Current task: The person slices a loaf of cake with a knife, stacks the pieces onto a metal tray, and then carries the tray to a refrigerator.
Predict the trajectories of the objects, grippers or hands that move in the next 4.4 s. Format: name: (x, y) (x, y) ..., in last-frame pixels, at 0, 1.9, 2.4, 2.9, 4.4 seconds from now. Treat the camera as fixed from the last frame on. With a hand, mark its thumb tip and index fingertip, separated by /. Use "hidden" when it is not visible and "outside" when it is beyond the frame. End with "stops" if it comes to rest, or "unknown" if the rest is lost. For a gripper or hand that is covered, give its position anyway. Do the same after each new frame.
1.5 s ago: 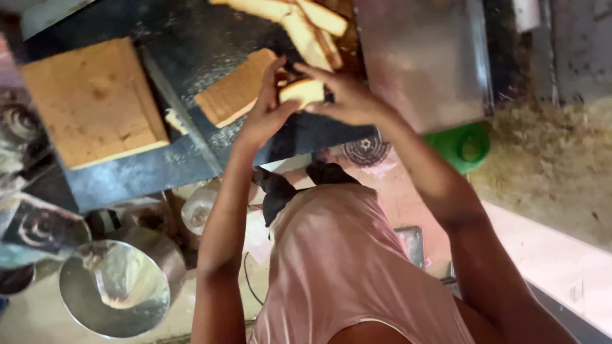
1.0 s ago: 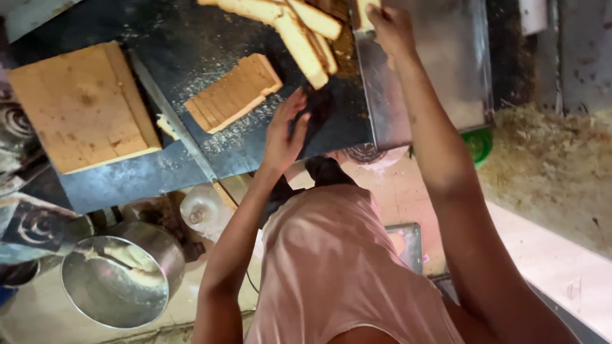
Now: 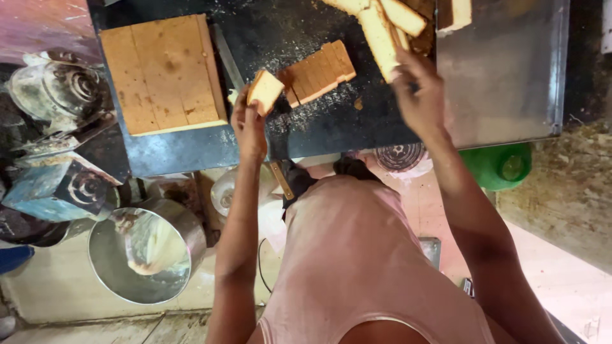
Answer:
stack of cake slices: (264, 92) hidden hidden hidden (453, 13)
stack of cake slices: (297, 84) (473, 48) hidden hidden hidden
left hand: (258, 102)/(251, 84) (261, 113)/(229, 93) (360, 118)/(348, 85) (250, 120)/(222, 103) (253, 130)/(222, 118)
right hand: (391, 73)/(399, 47) (486, 32)/(480, 25) unknown

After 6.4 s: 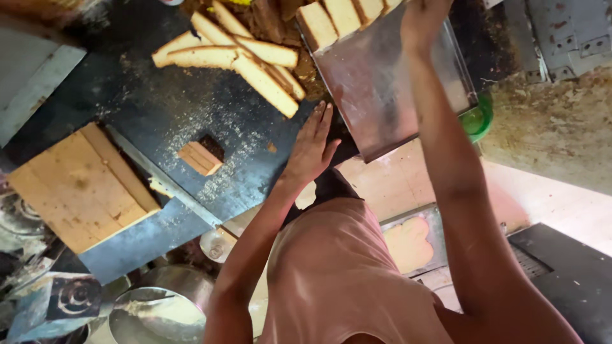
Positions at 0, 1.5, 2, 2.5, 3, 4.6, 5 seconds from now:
long knife with wooden handle: (172, 186) (172, 186) (172, 186) (190, 181) (211, 133) (243, 166) (280, 132)
long golden cake loaf: (48, 208) (48, 208) (48, 208) (78, 227) (80, 195) (163, 202) (205, 166)
stack of cake slices: (200, 158) (341, 57) (298, 90) stops
left hand: (338, 141)/(327, 106) (194, 202)/(159, 198) (167, 244)/(138, 249) (104, 243)/(26, 263) (107, 233)/(33, 220) (146, 229)/(149, 211) (205, 190)/(171, 159)
right hand: outside (355, 48)/(350, 48) (232, 158)/(228, 148) (230, 215)/(204, 185) (246, 156)/(241, 135) (297, 196)/(283, 183) (302, 169)/(304, 155)

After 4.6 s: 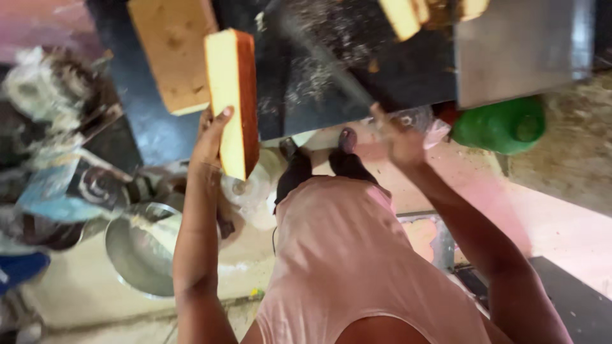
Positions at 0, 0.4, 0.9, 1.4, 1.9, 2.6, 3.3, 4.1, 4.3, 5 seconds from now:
long knife with wooden handle: (339, 75) (388, 50) (338, 65) (334, 60) (337, 62) (329, 67) (308, 47) (320, 69) (314, 48) (315, 73)
long golden cake loaf: (232, 100) (288, 76) (282, 50) (265, 55) stops
left hand: (227, 110)/(225, 99) (285, 95)/(264, 50) (307, 36)/(294, 16) unknown
right hand: (382, 123)/(375, 103) (394, 98)/(400, 83) (356, 117)/(352, 80) (350, 114)/(348, 72) (362, 117)/(355, 89) (356, 116)/(349, 89) (340, 111)/(332, 78) (351, 123)/(343, 98) (340, 108)/(334, 75) (344, 120)/(332, 92)

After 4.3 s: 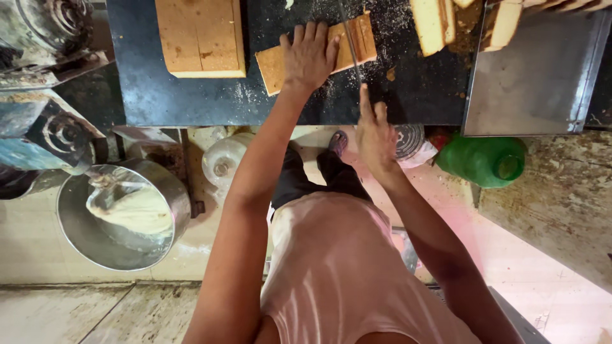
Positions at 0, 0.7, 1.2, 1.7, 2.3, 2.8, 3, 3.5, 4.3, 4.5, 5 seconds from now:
long knife with wooden handle: (354, 54) (352, 81) (348, 66) (350, 55) (347, 50) (358, 82) (345, 42) (351, 52) (342, 48) (349, 76) (342, 49)
left hand: (335, 38)/(323, 24) (332, 39)/(322, 27) (340, 61)/(319, 22) (328, 67)/(310, 19) (335, 34)/(325, 12) (336, 37)/(327, 16) (337, 38)/(326, 18) (334, 39)/(322, 20) (333, 40)/(324, 22) (331, 39)/(320, 21) (328, 41)/(318, 23)
right hand: (361, 120)/(366, 87) (365, 135)/(363, 105) (366, 140)/(366, 112) (362, 121)/(366, 90) (356, 113)/(359, 78) (370, 137)/(369, 105) (361, 117)/(360, 84) (359, 121)/(366, 86) (357, 117)/(355, 86) (360, 136)/(362, 107) (351, 115)/(354, 80)

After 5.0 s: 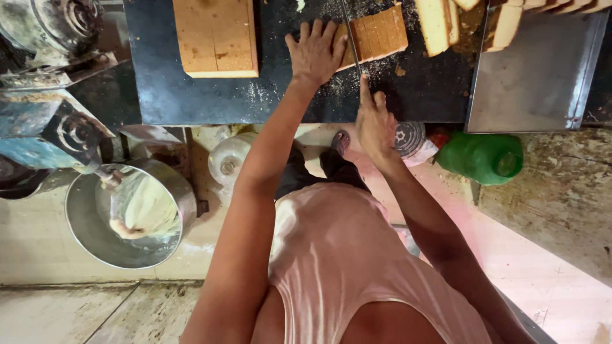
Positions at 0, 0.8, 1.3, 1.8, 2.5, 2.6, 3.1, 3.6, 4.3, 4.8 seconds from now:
long knife with wooden handle: (354, 46) (355, 72) (352, 59) (348, 49) (351, 69) (353, 55) (348, 48) (345, 46) (342, 49) (349, 82)
right hand: (362, 110)/(365, 76) (367, 127)/(365, 100) (363, 127)/(367, 99) (359, 121)/(364, 90) (365, 129)/(364, 104) (364, 123)/(367, 95) (358, 115)/(361, 83) (357, 116)/(358, 87) (352, 114)/(356, 82) (362, 135)/(361, 107)

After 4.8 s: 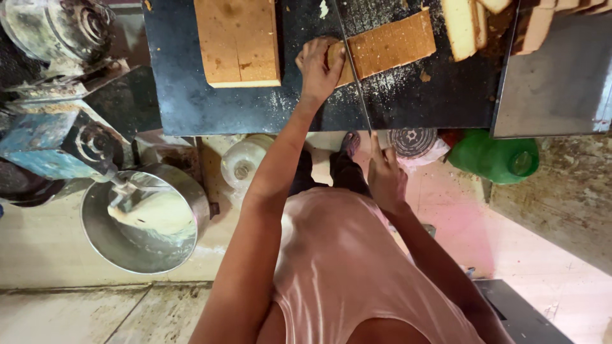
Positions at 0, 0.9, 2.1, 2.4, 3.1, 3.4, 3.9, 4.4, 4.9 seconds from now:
long knife with wooden handle: (360, 91) (347, 55) (350, 61) (343, 61) (342, 79) (347, 60) (336, 64) (335, 64) (338, 86)
left hand: (342, 52)/(337, 40) (338, 52)/(332, 39) (334, 54)/(324, 39) (334, 59)/(323, 40) (334, 60)/(324, 42) (333, 64)/(324, 42) (330, 66)/(326, 51) (330, 68)/(328, 53) (328, 71)/(328, 54)
right hand: (372, 144)/(372, 117) (359, 125)/(363, 91) (360, 131)/(363, 102) (354, 127)/(356, 96) (355, 132)/(354, 106) (356, 128)/(359, 100) (349, 133)/(351, 105) (348, 135)/(350, 107) (349, 137)/(349, 112)

